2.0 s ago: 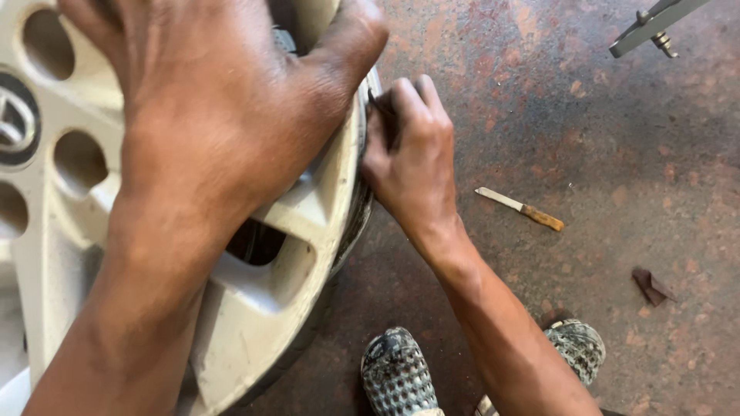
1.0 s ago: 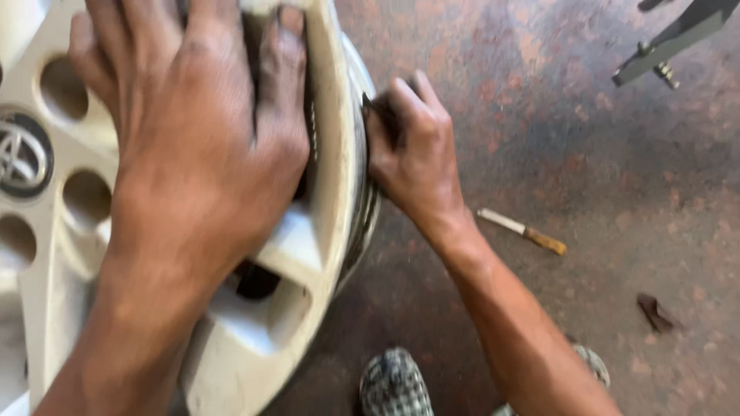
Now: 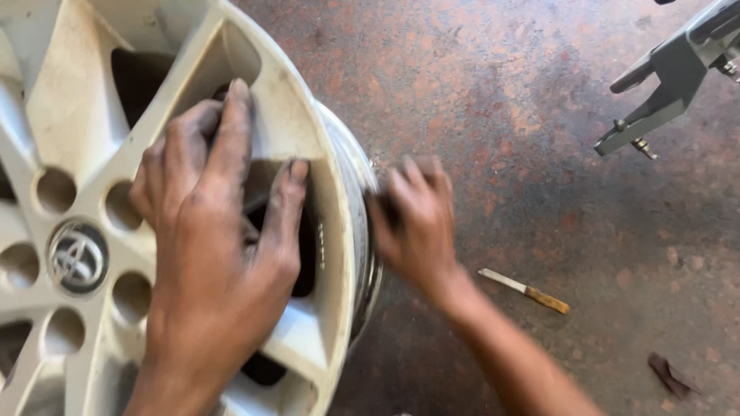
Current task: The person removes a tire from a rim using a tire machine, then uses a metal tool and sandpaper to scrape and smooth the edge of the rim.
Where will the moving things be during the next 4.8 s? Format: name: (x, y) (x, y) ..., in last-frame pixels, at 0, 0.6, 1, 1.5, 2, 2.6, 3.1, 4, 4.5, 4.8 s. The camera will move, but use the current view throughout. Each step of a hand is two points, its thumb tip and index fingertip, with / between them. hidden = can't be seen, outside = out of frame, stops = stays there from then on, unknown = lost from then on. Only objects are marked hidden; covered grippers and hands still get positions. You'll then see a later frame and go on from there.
silver Toyota wheel rim: (77, 258) (80, 248) (81, 256) (82, 268) (80, 268) (78, 272) (60, 317) (110, 328) (88, 329) (88, 314)
brown sandpaper with green backing: (387, 208) (370, 154) (394, 212) (392, 194) (382, 178) (383, 168) (411, 314) (442, 390) (422, 290) (403, 204)
left hand: (295, 176)/(236, 93) (301, 193)/(242, 100) (301, 185)/(240, 93) (303, 175)/(246, 94) (303, 171)/(240, 96) (306, 166)/(241, 83) (203, 249)/(125, 166) unknown
right hand: (364, 194)/(379, 183) (345, 162)/(362, 163) (372, 204)/(384, 198) (373, 186)/(390, 194) (372, 188)/(384, 197) (358, 162)/(377, 165) (422, 271)/(421, 281) (400, 213)/(361, 190) (406, 224)/(409, 224) (375, 184)/(392, 183)

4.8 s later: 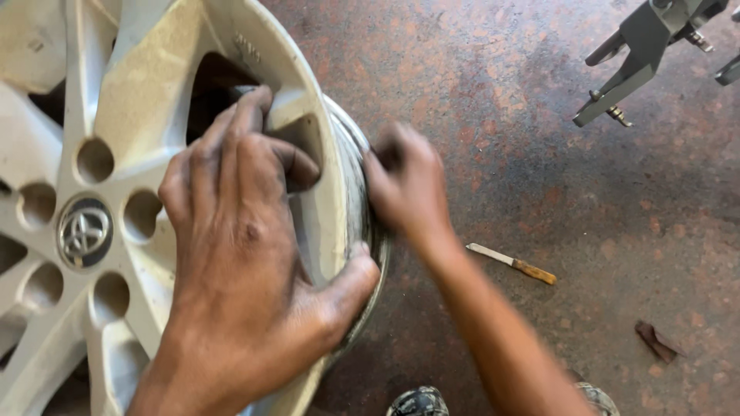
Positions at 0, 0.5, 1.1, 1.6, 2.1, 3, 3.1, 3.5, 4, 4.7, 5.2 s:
silver Toyota wheel rim: (84, 231) (114, 228) (89, 233) (84, 229) (95, 226) (88, 229) stops
brown sandpaper with green backing: (384, 159) (404, 234) (422, 300) stops
wooden-handled knife: (512, 262) (512, 262) (441, 187) (447, 95) (431, 83) (458, 134) (462, 167) (464, 168) (461, 151) (458, 137) (454, 126)
left hand: (348, 265)/(290, 174) (338, 195)/(268, 155) (310, 123)/(257, 120) (325, 127)/(261, 117) (320, 137)/(262, 113) (314, 134)/(263, 115) (317, 133)/(262, 116) (314, 133)/(263, 120) (316, 129)/(263, 111) (320, 138)/(266, 110) (322, 137)/(268, 110)
right hand: (361, 153)/(378, 153) (435, 274)/(439, 270) (439, 191)/(428, 183) (361, 123)/(372, 125) (361, 138)/(379, 139) (377, 167)/(396, 176) (379, 178)/(401, 188) (386, 199)/(406, 210) (380, 181)/(399, 186) (377, 159)/(397, 164) (379, 159)/(394, 162)

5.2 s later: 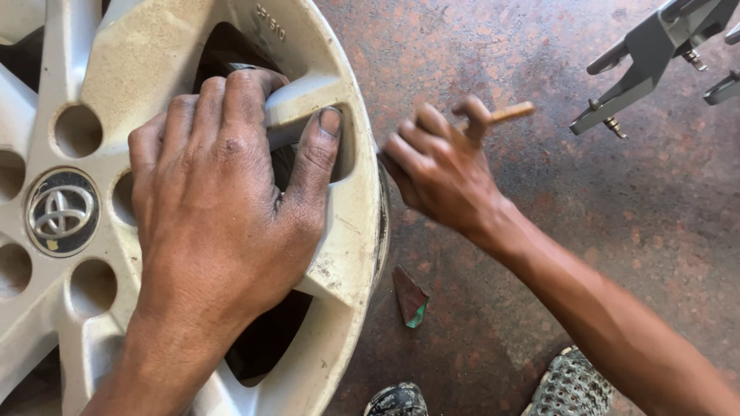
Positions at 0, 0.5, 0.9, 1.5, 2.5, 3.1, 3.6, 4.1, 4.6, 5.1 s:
wooden-handled knife: (462, 126) (437, 84) (441, 98) (440, 96) (477, 208) (474, 216) (476, 210) (474, 231) (477, 222) (476, 182)
left hand: (331, 128)/(271, 93) (324, 132)/(267, 99) (328, 135)/(264, 99) (325, 138)/(265, 100) (333, 124)/(273, 94) (335, 114)/(270, 77) (338, 117)/(270, 71) (339, 116)/(272, 80) (337, 118)/(263, 71) (340, 122)/(274, 91)
right hand: (378, 152)/(393, 157) (362, 133)/(379, 135) (357, 125)/(375, 129) (355, 125)/(373, 129) (389, 195)/(398, 201) (388, 231)/(401, 239) (393, 217)/(408, 229) (390, 217)/(404, 226) (391, 210)/(408, 217) (389, 192)/(403, 198)

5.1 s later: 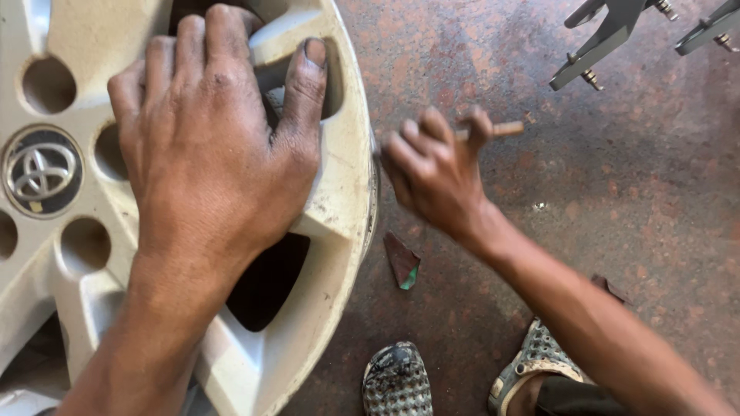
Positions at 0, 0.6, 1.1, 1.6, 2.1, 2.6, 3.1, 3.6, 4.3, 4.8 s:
silver Toyota wheel rim: (42, 171) (40, 170) (40, 171) (43, 171) (45, 171) (39, 174) (35, 177) (23, 164) (10, 170) outside
wooden-handled knife: (458, 136) (464, 157) (461, 126) (454, 110) (457, 117) (465, 205) (463, 204) (508, 61) outside outside
left hand: (316, 66)/(245, 40) (316, 66)/(243, 20) (321, 59)/(251, 36) (318, 61)/(250, 39) (316, 57)/(247, 25) (318, 50)/outside (315, 47)/(244, 15) (35, 167)/outside unknown
right hand: (372, 153)/(387, 159) (385, 151)/(399, 167) (375, 140)/(392, 154) (374, 141)/(395, 152) (376, 142)/(396, 152) (391, 184)/(399, 195) (387, 187)/(398, 201) (483, 75)/(466, 87) outside outside

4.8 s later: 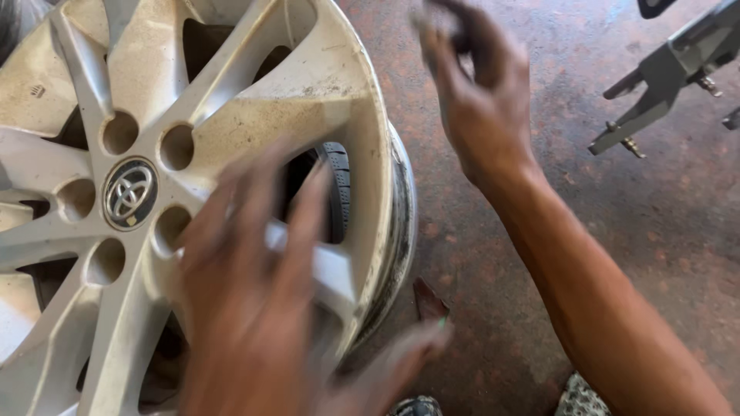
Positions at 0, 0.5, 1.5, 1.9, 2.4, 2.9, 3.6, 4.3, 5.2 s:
silver Toyota wheel rim: (129, 193) (144, 195) stops
wooden-handled knife: (445, 29) (498, 170) (500, 170) (492, 152) (497, 164) (501, 258) (499, 265) (490, 298) (506, 221)
left hand: (407, 298)/(272, 140) (395, 284)/(356, 128) (400, 288)/(367, 125) (403, 285)/(369, 124) (404, 284)/(370, 122) (391, 197)/(376, 124) (388, 200)/(376, 122) (389, 197)/(375, 117) (385, 210)/(374, 122)
right hand: (423, 50)/(415, 63) (405, 179)/(418, 178) (406, 183)/(418, 184) (407, 180)/(420, 181) (403, 188)/(418, 191) (409, 228)/(419, 228) (403, 259)/(415, 261) (401, 268)/(412, 268) (406, 208)/(419, 208)

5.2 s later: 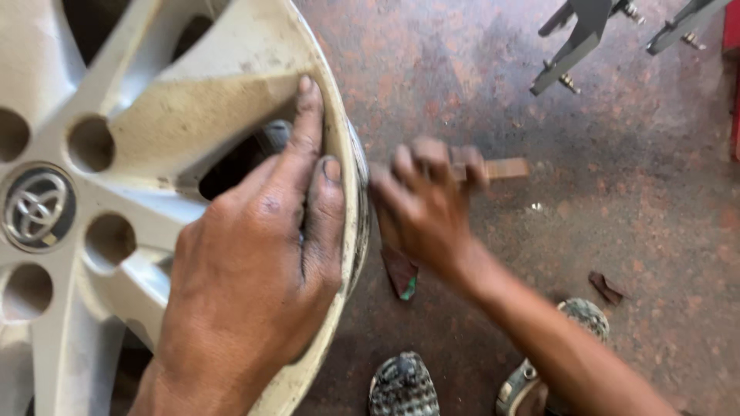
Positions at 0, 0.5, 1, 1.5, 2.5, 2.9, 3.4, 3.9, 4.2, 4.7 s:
silver Toyota wheel rim: (36, 208) (35, 203) (39, 207) (45, 210) (52, 191) (57, 178) (61, 180) (41, 177) (43, 162) (44, 161)
brown sandpaper with green backing: (401, 275) (401, 275) (401, 275) (401, 275) (400, 240) (359, 105) (338, 64) (364, 116) (370, 131) (338, 65)
wooden-handled knife: (458, 172) (448, 122) (458, 168) (488, 153) (470, 197) stops
left hand: (332, 181)/(304, 86) (334, 182)/(309, 88) (335, 184)/(308, 94) (319, 177)/(302, 98) (330, 158)/(302, 62) (319, 195)/(299, 109) (323, 204)/(307, 120) (324, 221)/(308, 135) (320, 189)/(303, 100) (329, 176)/(310, 83)
right hand: (360, 174)/(373, 172) (353, 153)/(367, 154) (364, 174)/(372, 172) (416, 152)/(419, 150) (403, 221)/(399, 219) (349, 143)/(360, 144) (335, 127)/(351, 110) (347, 138)/(353, 130) (343, 131)/(355, 124) (328, 112)/(344, 109)

